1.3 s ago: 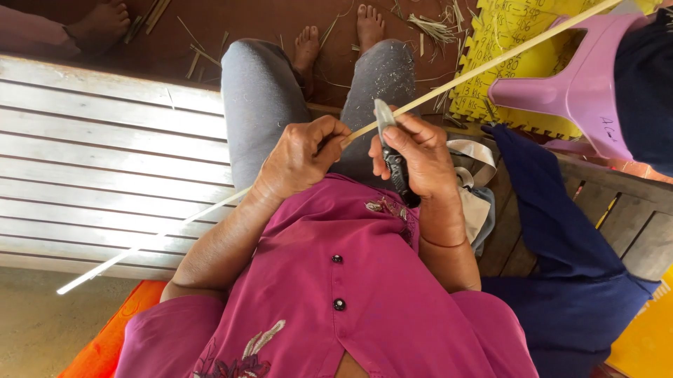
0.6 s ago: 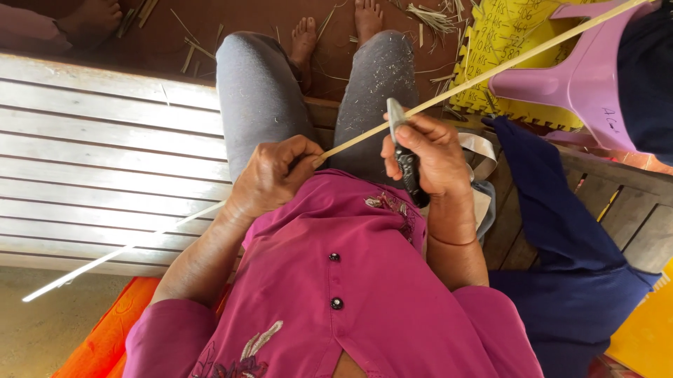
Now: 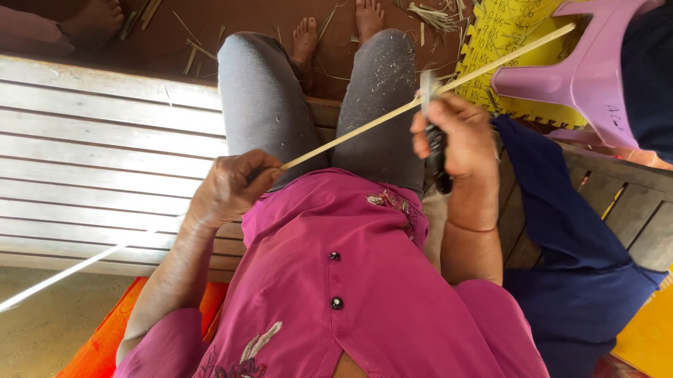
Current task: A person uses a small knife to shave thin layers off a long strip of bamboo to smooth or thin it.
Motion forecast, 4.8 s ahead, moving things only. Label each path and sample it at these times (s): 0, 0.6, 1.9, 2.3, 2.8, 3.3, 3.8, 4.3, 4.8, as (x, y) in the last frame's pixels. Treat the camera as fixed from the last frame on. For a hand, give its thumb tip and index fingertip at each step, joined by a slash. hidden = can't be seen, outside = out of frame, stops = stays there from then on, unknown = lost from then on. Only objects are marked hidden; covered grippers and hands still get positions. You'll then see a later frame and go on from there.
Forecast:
long thin bamboo strip: (286, 166) (320, 142) (287, 160) (225, 135) (312, 125) (305, 156) (277, 165) (254, 151) (307, 136)
small black-handled knife: (434, 134) (354, 163) (474, 113) (586, 62) (341, 150) (407, 125) (433, 101) (542, 52) (339, 156)
left hand: (278, 172)/(281, 170) (317, 151)/(315, 145) (246, 181)/(246, 176) (177, 164)/(183, 164) (307, 130)/(312, 133) (285, 172)/(286, 174) (250, 184)/(255, 181) (218, 174)/(226, 173) (304, 138)/(310, 142)
right hand: (432, 107)/(426, 100) (339, 149)/(333, 129) (474, 85)/(472, 89) outside/(605, 16) (326, 132)/(313, 105) (399, 100)/(395, 104) (426, 71)/(423, 77) outside/(568, 2) (322, 138)/(307, 119)

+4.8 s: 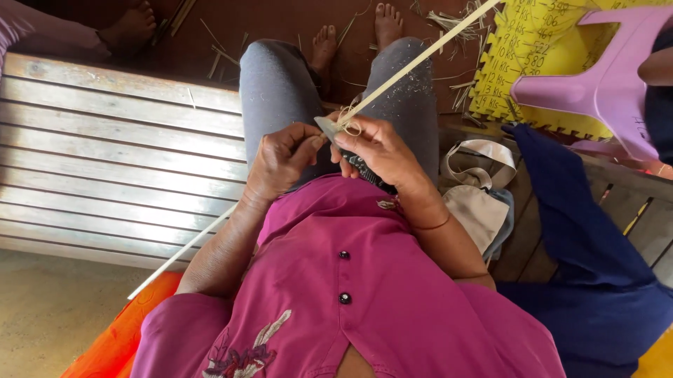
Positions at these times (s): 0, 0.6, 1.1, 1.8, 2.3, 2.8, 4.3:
long thin bamboo strip: (322, 136) (309, 157) (313, 147) (300, 164) (321, 130) (322, 143) (315, 157)
small black-handled knife: (352, 156) (441, 120) (389, 141) (443, 116) (375, 155) (389, 137) (416, 137)
left hand: (319, 138)/(325, 142) (276, 175)/(282, 177) (325, 139)/(331, 140) (305, 162)/(308, 163) (320, 134)/(322, 130) (324, 144)/(322, 143) (310, 160)/(312, 165)
right hand: (336, 139)/(322, 119) (433, 94)/(429, 94) (378, 113)/(378, 122) (437, 88)/(429, 87) (361, 135)/(355, 119) (381, 112)/(377, 114) (411, 112)/(400, 110)

